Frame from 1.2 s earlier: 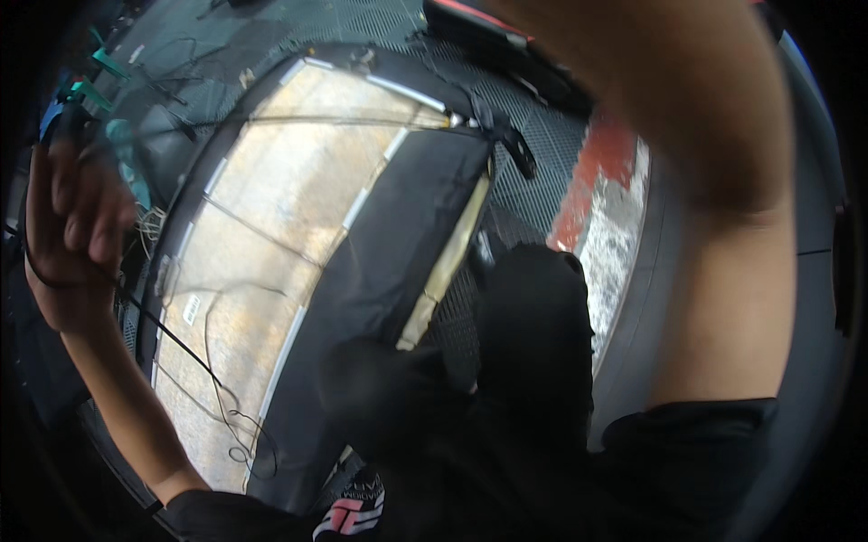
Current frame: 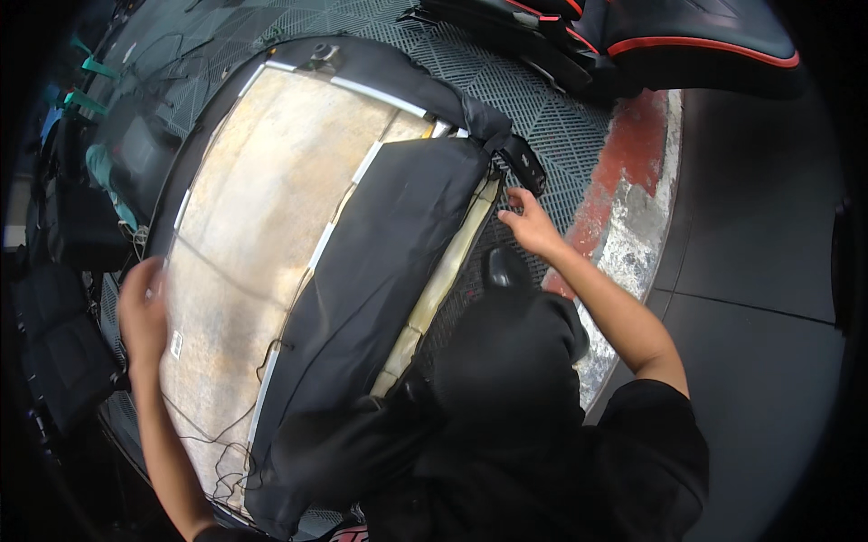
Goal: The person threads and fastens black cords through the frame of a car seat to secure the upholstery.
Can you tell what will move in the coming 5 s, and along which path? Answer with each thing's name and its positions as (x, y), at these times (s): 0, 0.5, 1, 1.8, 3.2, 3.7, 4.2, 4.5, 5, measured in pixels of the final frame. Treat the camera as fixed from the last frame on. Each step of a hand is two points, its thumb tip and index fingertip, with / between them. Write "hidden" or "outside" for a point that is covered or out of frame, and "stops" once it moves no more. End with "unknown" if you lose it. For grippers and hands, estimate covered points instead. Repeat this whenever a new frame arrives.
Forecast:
thin black cord: (203, 431) (484, 194) (486, 193) (484, 208) (379, 161) (377, 159) (299, 167) (318, 172) (318, 157)
left hand: (160, 286)/(152, 274) (442, 234)/(441, 223) (455, 240)/(445, 225) (481, 228)/(471, 213) (413, 109)/(394, 103) (414, 129)/(403, 123) (397, 74)/(381, 73) (404, 77)/(391, 75) (403, 69)/(385, 71)
right hand: (501, 208)/(508, 190) (483, 193)/(485, 194) (490, 190)/(499, 199) (495, 189)/(498, 200) (486, 177)/(486, 192) (486, 176)/(487, 193) (488, 167)/(493, 170) (456, 104)/(440, 85) (459, 102)/(450, 91)

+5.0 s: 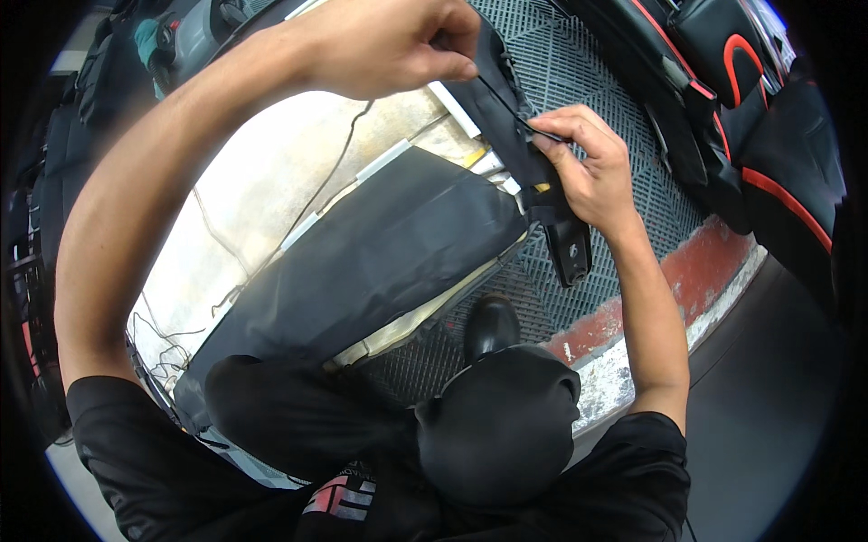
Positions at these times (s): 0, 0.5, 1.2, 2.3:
thin black cord: (369, 108) (435, 124) (445, 121) (363, 35)
left hand: (472, 73)/(448, 64) (436, 130)/(432, 121) (420, 130)/(415, 124) (410, 25)/(382, 22)
right hand: (541, 142)/(536, 123) (535, 152)/(526, 128) (519, 100)/(507, 90) (526, 67)/(505, 57)

